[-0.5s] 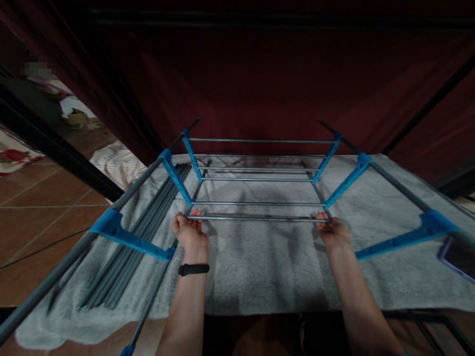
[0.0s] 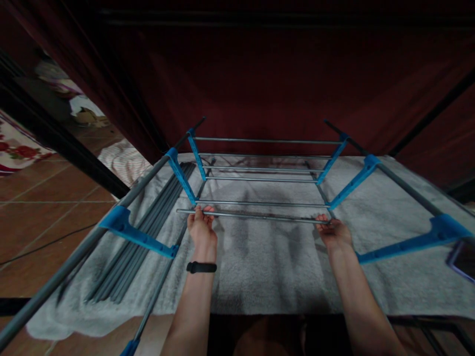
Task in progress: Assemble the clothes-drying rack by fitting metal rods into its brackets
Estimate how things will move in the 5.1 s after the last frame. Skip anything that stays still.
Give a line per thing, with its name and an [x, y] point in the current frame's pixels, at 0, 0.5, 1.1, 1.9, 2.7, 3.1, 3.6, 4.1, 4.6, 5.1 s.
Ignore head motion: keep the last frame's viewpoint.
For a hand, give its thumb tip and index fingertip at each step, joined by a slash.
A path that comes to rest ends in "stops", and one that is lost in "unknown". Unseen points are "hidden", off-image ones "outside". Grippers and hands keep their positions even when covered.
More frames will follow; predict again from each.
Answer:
grey metal rod: [257, 217] [254, 209] [246, 202] [219, 191] [228, 175] [240, 169] [267, 166] [280, 178] [275, 187] [264, 198]
left hand: [201, 208]/[201, 210] [235, 204]/[232, 203] [248, 203]/[244, 200] [249, 206]/[248, 200] [250, 208]/[245, 196] [248, 208]/[245, 197] [248, 209]/[247, 203] [244, 209]/[241, 214] [232, 213]/[229, 219] [225, 216]/[224, 219]
right hand: [329, 221]/[335, 218] [327, 224]/[330, 220] [321, 223]/[324, 220] [278, 226]/[277, 225] [260, 243]/[256, 241] [261, 242]/[256, 237] [261, 241]/[257, 239] [261, 239]/[259, 237] [276, 225]/[272, 222] [293, 213]/[292, 211]

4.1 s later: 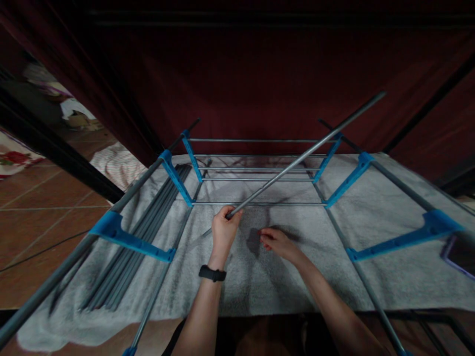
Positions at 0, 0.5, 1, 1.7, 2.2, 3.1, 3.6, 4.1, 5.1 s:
grey metal rod: [276, 178] [271, 187] [261, 198] [258, 212] [263, 215] [261, 219] [255, 214] [254, 211] [259, 201]
left hand: [241, 211]/[238, 215] [229, 215]/[227, 220] [222, 217]/[221, 220] [224, 220]/[225, 221] [232, 220]/[236, 219] [257, 224]/[251, 223] [248, 219]/[244, 219] [239, 216]/[239, 215] [244, 205]/[245, 202]
right hand: [260, 239]/[257, 238] [274, 225]/[270, 222] [290, 213]/[289, 210] [311, 207]/[311, 201] [311, 210]/[312, 207] [310, 216]/[314, 214] [310, 208]/[315, 207] [314, 194]/[320, 196] [314, 195]/[318, 195]

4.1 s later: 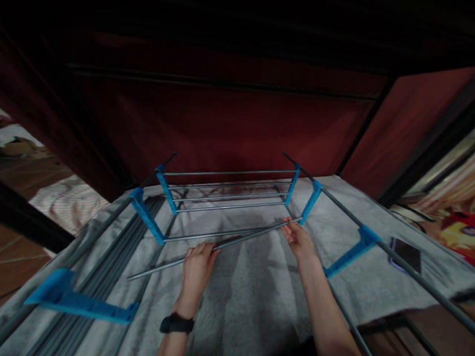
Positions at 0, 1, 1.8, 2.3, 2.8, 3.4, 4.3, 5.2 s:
grey metal rod: [232, 242] [236, 231] [236, 232] [229, 233] [227, 231] [223, 231] [230, 225] [238, 226]
left hand: [216, 250]/[216, 249] [221, 237]/[223, 233] [223, 237]/[227, 231] [225, 237]/[230, 230] [207, 238]/[215, 230] [159, 241]/[150, 241] [161, 234]/[148, 236] [163, 235]/[152, 237]
right hand: [286, 219]/[290, 221] [286, 219]/[289, 219] [288, 220]/[291, 218] [270, 223]/[271, 222] [263, 224]/[268, 227] [264, 224]/[267, 225] [268, 221]/[271, 223] [277, 218]/[280, 220]

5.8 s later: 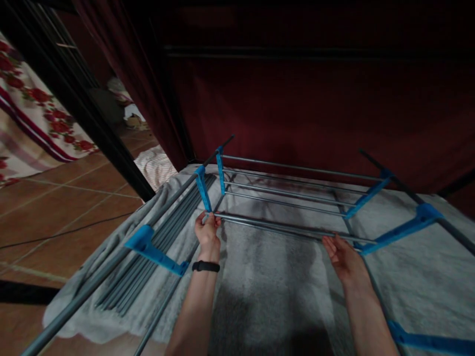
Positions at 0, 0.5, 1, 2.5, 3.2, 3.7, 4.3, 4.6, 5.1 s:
grey metal rod: [276, 225] [282, 229] [284, 230] [278, 221] [264, 218] [264, 218] stops
left hand: [213, 214]/[206, 214] [215, 219]/[207, 217] [215, 220]/[207, 219] [210, 208]/[203, 209] [212, 205]/[203, 208] [215, 207]/[206, 199] [212, 210]/[209, 200] [213, 213]/[211, 205] [212, 212]/[212, 205]
right hand: [334, 237]/[337, 237] [333, 238]/[339, 240] [333, 237]/[339, 240] [316, 232]/[316, 237] [248, 223]/[241, 216] [209, 204]/[208, 201] [211, 203]/[210, 202] [209, 202]/[209, 201] [205, 200]/[209, 202]

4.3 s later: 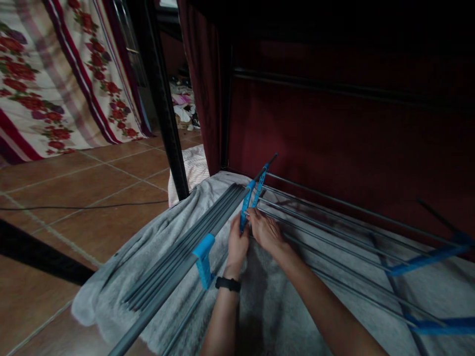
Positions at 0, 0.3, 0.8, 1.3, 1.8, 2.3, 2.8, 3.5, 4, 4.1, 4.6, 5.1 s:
grey metal rod: [308, 247] [306, 246] [306, 247] [305, 248] [305, 250] [306, 254] [306, 257] [310, 255] [309, 256] [309, 256] [313, 260] [315, 261]
right hand: [251, 218]/[246, 216] [249, 217]/[246, 215] [246, 215]/[246, 216] [246, 216]/[247, 217] [246, 220]/[245, 222] [245, 226]/[244, 227] stops

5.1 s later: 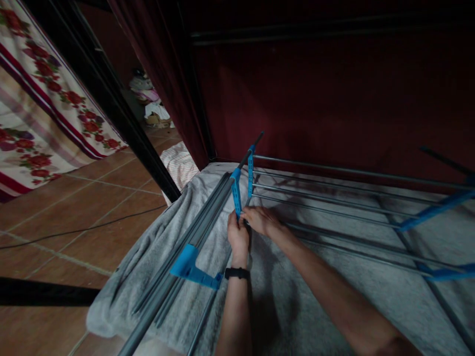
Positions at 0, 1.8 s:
left hand: [240, 220]/[241, 210] [243, 216]/[239, 222]
right hand: [242, 215]/[243, 218] [320, 241]/[319, 225]

